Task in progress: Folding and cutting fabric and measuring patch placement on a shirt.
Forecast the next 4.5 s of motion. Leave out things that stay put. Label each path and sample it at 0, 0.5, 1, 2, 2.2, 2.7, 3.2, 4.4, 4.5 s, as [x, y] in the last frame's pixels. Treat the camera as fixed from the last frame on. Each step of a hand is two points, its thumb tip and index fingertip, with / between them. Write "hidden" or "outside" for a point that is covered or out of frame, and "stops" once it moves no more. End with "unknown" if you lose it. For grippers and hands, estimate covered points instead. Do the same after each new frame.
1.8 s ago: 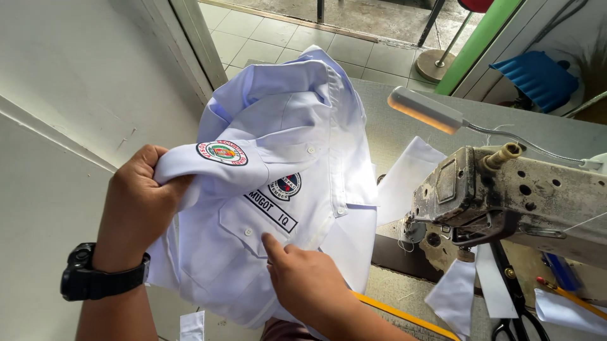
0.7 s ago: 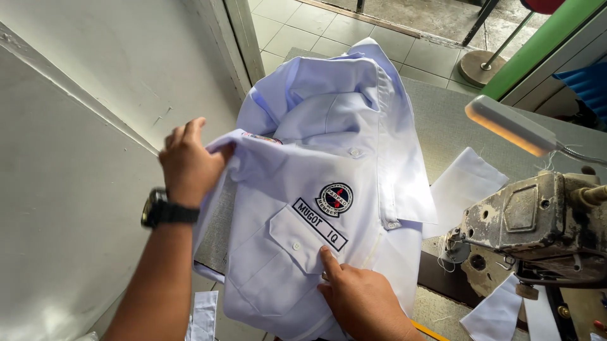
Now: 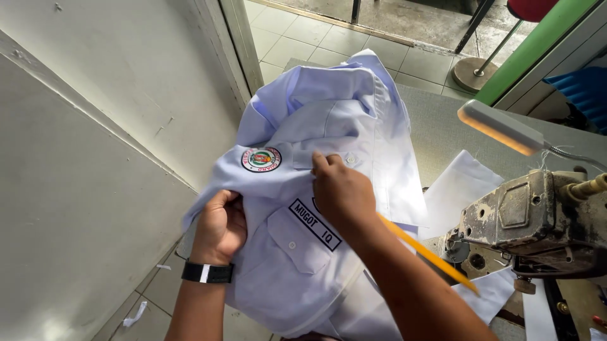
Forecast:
white uniform shirt with patches: [308, 189] [321, 191] [323, 190] [321, 193] [323, 193] [325, 193] [324, 192] [319, 180] [319, 180]
yellow ruler: [417, 246] hidden hidden hidden hidden hidden hidden outside outside
left hand: [233, 190]/[233, 182] [251, 220]/[255, 214] [234, 224]/[242, 226] [253, 224]/[254, 226] [245, 221]/[249, 221] [254, 219]/[259, 224] [253, 222]/[256, 226] [211, 235]/[189, 220] unknown
right hand: [322, 180]/[322, 164] [370, 168]/[372, 174] [372, 173]/[376, 176] [375, 174]/[375, 177] [375, 175]/[379, 177] [375, 176]/[378, 178] [372, 176]/[379, 179] [556, 304]/[587, 315] [558, 299]/[588, 315]

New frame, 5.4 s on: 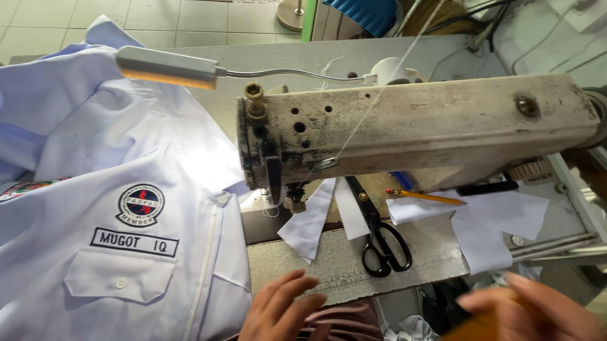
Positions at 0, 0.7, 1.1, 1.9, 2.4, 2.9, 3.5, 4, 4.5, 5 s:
white uniform shirt with patches: [114, 189] [114, 189] [114, 189] [87, 191] [77, 202] [78, 200] [87, 201] [85, 208] [74, 210] [75, 207]
yellow ruler: [479, 327] [498, 255] [461, 206] [375, 230] stops
long tapered white fabric piece: [239, 136] [239, 136] [239, 136] [239, 136] [234, 170] [228, 187] [231, 203] [236, 199] [240, 199] [232, 201]
triangular white fabric scrap: [306, 225] [306, 225] [306, 225] [313, 232] [306, 241] stops
left hand: [332, 318]/[323, 294] [317, 269]/[310, 245] [304, 258]/[310, 255] [117, 254]/[133, 258] [118, 254]/[108, 239] [138, 265]/[112, 236] [206, 216]/[141, 157] [19, 182]/[38, 176] outside outside/[7, 158]
right hand: [511, 304]/[513, 265] outside [465, 235]/[471, 233] [289, 272]/[289, 256] [208, 243]/[202, 213] [235, 269]/[230, 268] [240, 287]/[234, 285] [244, 284]/[242, 281] [247, 283]/[243, 278] [244, 287]/[234, 284]

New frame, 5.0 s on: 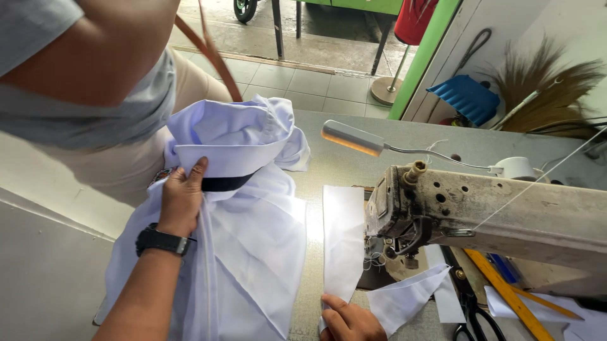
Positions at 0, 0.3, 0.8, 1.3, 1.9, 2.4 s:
white uniform shirt with patches: [223, 213] [216, 208] [215, 202] stops
long tapered white fabric piece: [343, 242] [343, 242] [341, 252] [339, 260] stops
triangular white fabric scrap: [402, 298] [402, 298] [402, 298] [402, 298] [404, 288] [425, 283]
left hand: [203, 159]/[204, 169] [232, 203]/[216, 192] [267, 201]/[242, 171] [261, 252]/[236, 210] [299, 286]/[287, 243] [319, 308]/[311, 266]
right hand: [336, 322]/[328, 316] [332, 324]/[328, 319] [322, 326]/[323, 328] [324, 340]/[319, 335] [376, 324]/[382, 299] [415, 308]/[416, 295]

